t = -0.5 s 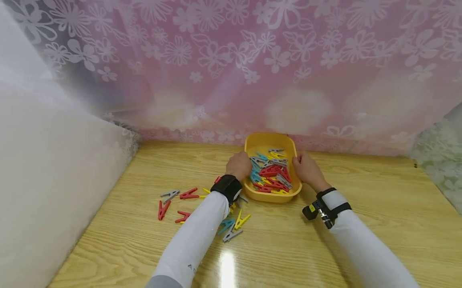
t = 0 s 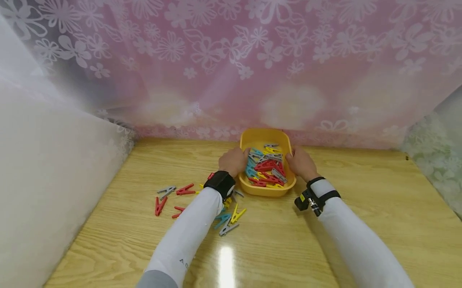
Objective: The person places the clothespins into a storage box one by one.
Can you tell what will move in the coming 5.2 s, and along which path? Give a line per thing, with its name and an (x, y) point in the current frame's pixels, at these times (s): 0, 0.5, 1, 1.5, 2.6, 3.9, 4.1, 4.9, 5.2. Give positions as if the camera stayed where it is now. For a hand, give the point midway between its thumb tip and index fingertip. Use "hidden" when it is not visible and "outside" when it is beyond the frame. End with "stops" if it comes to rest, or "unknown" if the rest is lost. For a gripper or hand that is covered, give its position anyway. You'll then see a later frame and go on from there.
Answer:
gray clothespin: (167, 191) (167, 191) (167, 191) (169, 189) (167, 187) (227, 147) (248, 148) hidden hidden
left hand: (248, 155) (220, 155) (176, 179) (170, 191) (168, 191) (230, 151) (250, 151) (220, 152) (178, 172)

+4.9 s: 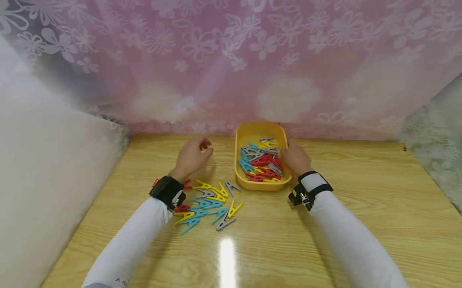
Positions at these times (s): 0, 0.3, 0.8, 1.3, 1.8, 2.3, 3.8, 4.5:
red clothespin: (155, 202) (155, 202) (154, 203) (156, 196) (209, 156) hidden hidden hidden
red clothespin: (186, 185) (186, 185) (186, 185) (186, 185) (186, 185) (186, 185) (183, 183) (224, 138)
left hand: (215, 148) (173, 168) (160, 195) (164, 190) (216, 155) (259, 155) (191, 186) (233, 144)

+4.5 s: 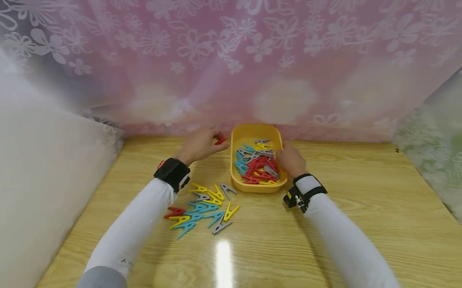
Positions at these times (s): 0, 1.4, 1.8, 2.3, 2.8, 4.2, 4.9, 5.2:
red clothespin: (221, 141) (239, 143) stops
yellow clothespin: (199, 189) (199, 189) (199, 189) (198, 186) (217, 145) (250, 139) stops
left hand: (229, 146) (192, 172) (195, 186) (197, 187) (216, 149) (198, 171) (171, 212) (171, 215)

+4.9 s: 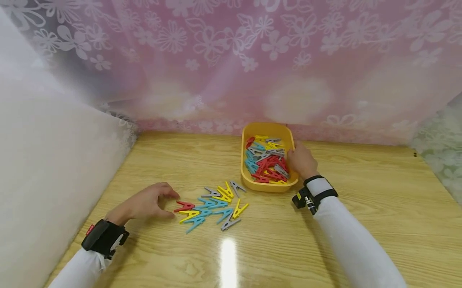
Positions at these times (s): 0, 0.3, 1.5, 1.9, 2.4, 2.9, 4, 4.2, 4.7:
red clothespin: (186, 206) (185, 206) (257, 148) (257, 148) (257, 148) (257, 148) (257, 148) (257, 148) hidden
yellow clothespin: (190, 214) (190, 214) (190, 214) (190, 214) (190, 214) (190, 214) (204, 168) (234, 148) (265, 152)
left hand: (182, 207) (182, 210) (254, 135) (231, 147) (200, 184) (189, 217) (203, 171) (233, 152) (246, 137)

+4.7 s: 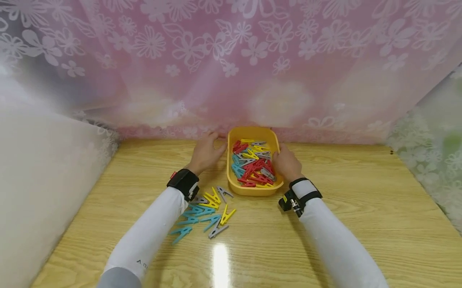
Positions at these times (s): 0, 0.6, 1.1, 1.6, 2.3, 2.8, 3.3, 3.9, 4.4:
gray clothespin: (200, 201) (200, 201) (199, 199) (199, 198) (206, 169) hidden hidden hidden hidden
left hand: (231, 141) (203, 171) (197, 196) (199, 199) (208, 172) (250, 144) (224, 151) (219, 189) (231, 197)

